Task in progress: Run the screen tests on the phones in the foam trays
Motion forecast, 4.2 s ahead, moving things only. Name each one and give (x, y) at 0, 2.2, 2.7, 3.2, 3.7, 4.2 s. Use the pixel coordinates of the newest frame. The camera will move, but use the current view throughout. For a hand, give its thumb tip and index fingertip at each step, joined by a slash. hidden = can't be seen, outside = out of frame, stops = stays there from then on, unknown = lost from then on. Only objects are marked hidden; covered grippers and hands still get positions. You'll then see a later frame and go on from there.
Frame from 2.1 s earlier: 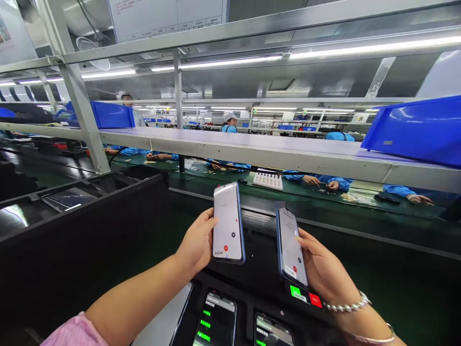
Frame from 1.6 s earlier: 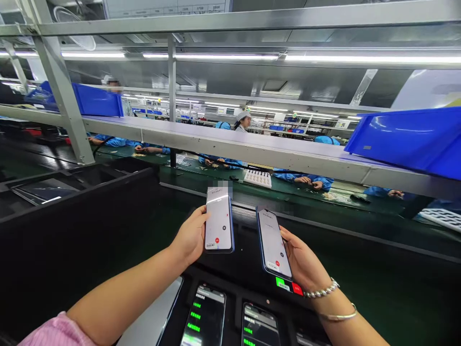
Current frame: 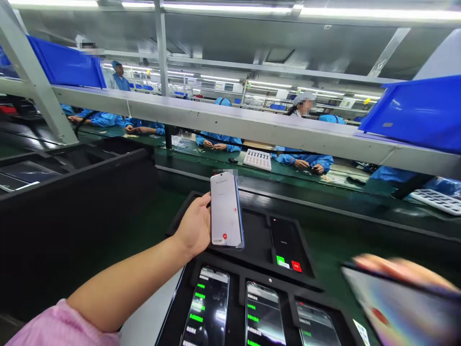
blue smartphone: (226, 210) hidden hidden (215, 207) (225, 203) (229, 208)

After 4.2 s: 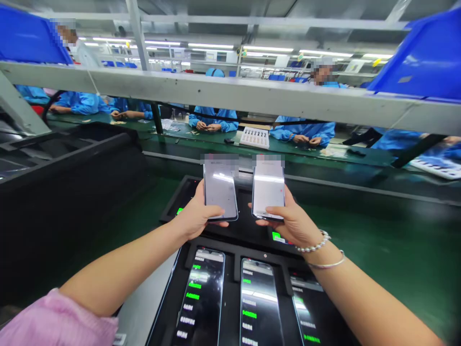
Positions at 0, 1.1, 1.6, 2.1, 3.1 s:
blue smartphone: (220, 189) (216, 203) (222, 207) stops
blue smartphone: (269, 188) (246, 211) stops
left hand: (226, 211)/(215, 180) (224, 207)/(221, 198) (225, 203)/(221, 199) (194, 194)/(187, 175) (182, 208)/(178, 184)
right hand: (263, 209)/(267, 180) (242, 215)/(242, 200) (241, 212)/(241, 205) (249, 209)/(252, 195) (281, 231)/(283, 235)

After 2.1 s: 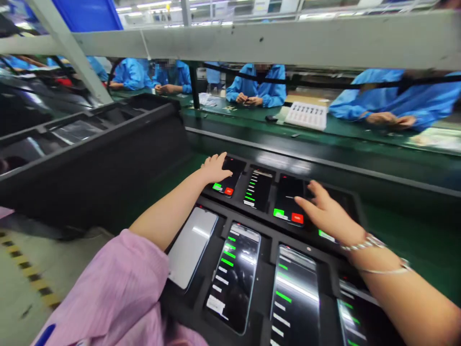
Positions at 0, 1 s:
left hand: (231, 173)/(225, 153) (218, 185)/(214, 162)
right hand: (294, 197)/(298, 183) (333, 229)/(335, 234)

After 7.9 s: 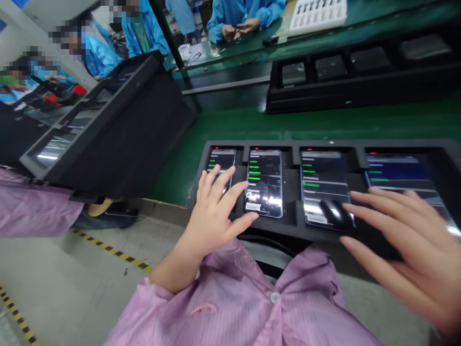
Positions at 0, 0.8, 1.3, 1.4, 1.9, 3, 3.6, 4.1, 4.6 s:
left hand: (254, 212)/(246, 185) (277, 222)/(267, 190) (281, 236)/(271, 208) (281, 235)/(272, 209) (279, 235)/(272, 210) (280, 237)/(271, 209) (276, 207)/(263, 174) (236, 204)/(218, 168) (214, 195)/(209, 181)
right hand: (343, 238)/(340, 206) (312, 240)/(327, 196) (315, 239)/(318, 218) (316, 239)/(319, 218) (316, 240)/(320, 218) (313, 239)/(319, 218) (318, 234)/(333, 188) unknown

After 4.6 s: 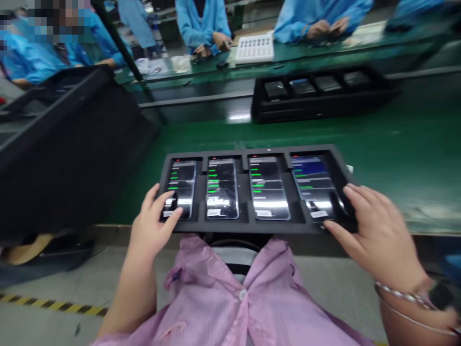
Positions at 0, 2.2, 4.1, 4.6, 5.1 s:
left hand: (178, 206)/(173, 193) (189, 217)/(189, 206) (224, 214)/(216, 194) (195, 210)/(179, 187) (181, 209)/(174, 198)
right hand: (327, 221)/(345, 186) (318, 213)/(318, 205) (266, 227)/(270, 193) unknown

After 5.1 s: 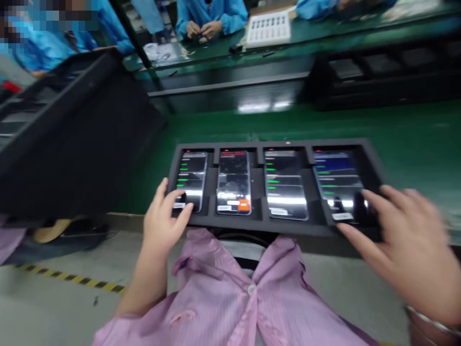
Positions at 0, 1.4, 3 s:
left hand: (190, 203)/(184, 191) (257, 180)/(252, 168) (216, 165)/(207, 157)

